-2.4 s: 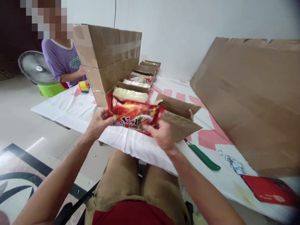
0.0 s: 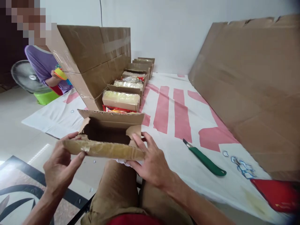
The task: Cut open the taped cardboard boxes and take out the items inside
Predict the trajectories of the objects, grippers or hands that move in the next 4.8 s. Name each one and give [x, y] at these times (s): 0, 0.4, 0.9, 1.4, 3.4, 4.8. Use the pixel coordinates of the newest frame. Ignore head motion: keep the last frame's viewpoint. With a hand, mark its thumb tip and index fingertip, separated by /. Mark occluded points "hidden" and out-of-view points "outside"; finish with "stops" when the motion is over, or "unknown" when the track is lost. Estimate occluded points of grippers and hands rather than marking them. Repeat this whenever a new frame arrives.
open cardboard box with taped flap: [109, 137] [108, 131] [115, 124] [112, 121] [113, 117] [113, 117]
left hand: [88, 148]/[83, 138] [93, 143]/[85, 133] [106, 133]/[99, 130] [103, 130]/[98, 127] [101, 130]/[95, 121] [57, 114]/[46, 112]
right hand: [128, 158]/[131, 134] [127, 151]/[135, 126] [127, 142]/[135, 123] unknown

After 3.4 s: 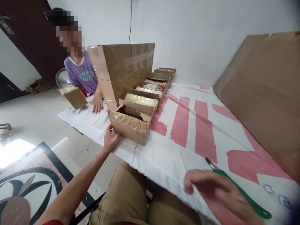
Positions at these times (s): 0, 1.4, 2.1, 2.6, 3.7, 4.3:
open cardboard box with taped flap: [132, 122] [132, 122] [132, 122] [132, 122] [135, 123] [136, 115]
taped cardboard box with torn corrugated patch: [74, 97] [74, 97] [84, 123] [132, 180] [191, 164] [190, 164]
left hand: [118, 132]/[114, 123] [85, 113]/[77, 110] [68, 123]/[69, 123] [101, 198]/[105, 174] [144, 140]/[134, 131] [146, 129]/[137, 123]
right hand: [197, 181]/[185, 180] [137, 163]/[134, 160] [97, 148]/[101, 130] [171, 200]/[175, 182] [202, 184]/[210, 175] [201, 185]/[209, 174]

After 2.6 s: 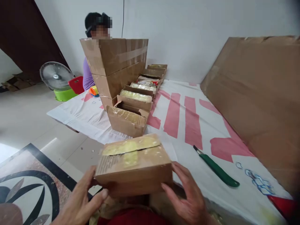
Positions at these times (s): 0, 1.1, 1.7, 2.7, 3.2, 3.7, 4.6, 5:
open cardboard box with taped flap: [128, 117] [133, 118] [134, 110] [135, 105] stops
taped cardboard box with torn corrugated patch: [135, 165] [182, 151] [182, 151] [170, 148] [171, 148] [164, 146] [161, 147] [168, 149]
green utility knife: [217, 167] [217, 167] [217, 167] [217, 167] [209, 164] [199, 156] [177, 149] [190, 156]
left hand: [105, 186]/[106, 165] [140, 133]/[130, 125] [142, 123]/[133, 118] [148, 142]/[141, 130] [144, 139]/[143, 133] [144, 144]/[146, 133] stops
right hand: [167, 181]/[170, 165] [191, 167]/[198, 159] [191, 168]/[196, 159] [178, 177]/[183, 160] [212, 172]/[211, 163] [201, 161]/[195, 151] [181, 152]/[186, 155] unknown

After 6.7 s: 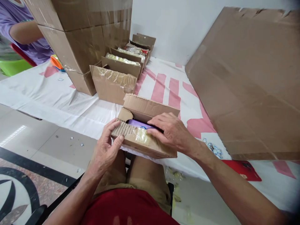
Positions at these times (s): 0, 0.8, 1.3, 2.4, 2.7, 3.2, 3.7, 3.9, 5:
taped cardboard box with torn corrugated patch: [145, 130] [147, 138] [147, 129] [157, 100] [167, 101] stops
purple tissue pack: [140, 125] [140, 125] [139, 128] [217, 126] [170, 142] [153, 137] hidden [142, 117] [111, 104]
left hand: [122, 135]/[119, 122] [122, 142]/[124, 130] [119, 143]/[112, 121] [144, 117]/[131, 100] [147, 153]/[140, 116] [140, 142]/[136, 124] unknown
right hand: [148, 127]/[148, 126] [153, 136]/[147, 135] [144, 138]/[138, 124] [229, 140]/[254, 101] [173, 146]/[172, 118] [162, 152]/[169, 118] unknown

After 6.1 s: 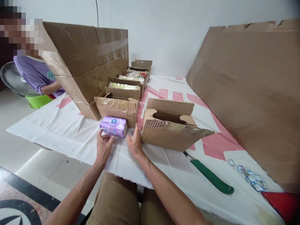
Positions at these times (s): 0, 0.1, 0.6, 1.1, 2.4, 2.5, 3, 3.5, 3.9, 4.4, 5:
taped cardboard box with torn corrugated patch: [171, 126] [171, 126] [171, 126] [171, 126] [167, 167] [146, 166] [96, 138] [96, 136] [95, 135] [99, 132] [101, 128]
purple tissue pack: [113, 126] [114, 126] [113, 126] [111, 125] [127, 123] stops
left hand: [114, 135]/[103, 129] [114, 134]/[103, 128] [115, 133]/[103, 127] [114, 132]/[102, 125] [140, 178]/[128, 147] [120, 179]/[110, 150] [83, 146]/[79, 140] [100, 165]/[82, 152] [106, 156]/[84, 144] [109, 151]/[87, 139] [109, 146]/[91, 137]
right hand: [128, 135]/[134, 122] [128, 134]/[133, 121] [123, 141]/[123, 130] [120, 144]/[120, 129] [187, 181]/[196, 162] [170, 183]/[177, 161] [120, 158]/[122, 138] [124, 158]/[122, 143] [121, 164]/[119, 145] [124, 161]/[123, 145] [127, 157]/[125, 143]

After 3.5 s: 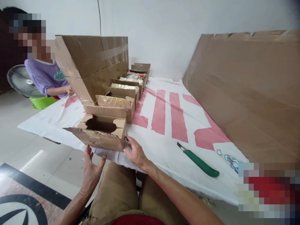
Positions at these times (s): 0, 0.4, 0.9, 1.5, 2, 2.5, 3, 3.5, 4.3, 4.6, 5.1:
taped cardboard box with torn corrugated patch: [101, 129] [100, 128] [104, 126] [105, 123] [101, 125] stops
green utility knife: [199, 161] [199, 161] [199, 161] [199, 161] [199, 161] [199, 161] [190, 158] [192, 153] [198, 154] stops
left hand: [105, 154]/[88, 144] [110, 147]/[90, 138] [112, 143]/[93, 133] [112, 140]/[95, 132] [123, 166]/[124, 156] [123, 174]/[125, 162] [116, 169]/[120, 161] [119, 163]/[117, 168] [114, 167]/[114, 175] [124, 174]/[122, 174] [124, 170]/[123, 174]
right hand: [125, 150]/[124, 136] [123, 155]/[121, 138] [125, 152]/[124, 138] [128, 149]/[126, 137] [129, 147]/[124, 140] [143, 202]/[139, 186] [195, 166]/[193, 156] [191, 158]/[190, 152] [147, 183]/[147, 186] [168, 173]/[166, 175] [165, 170]/[163, 169]

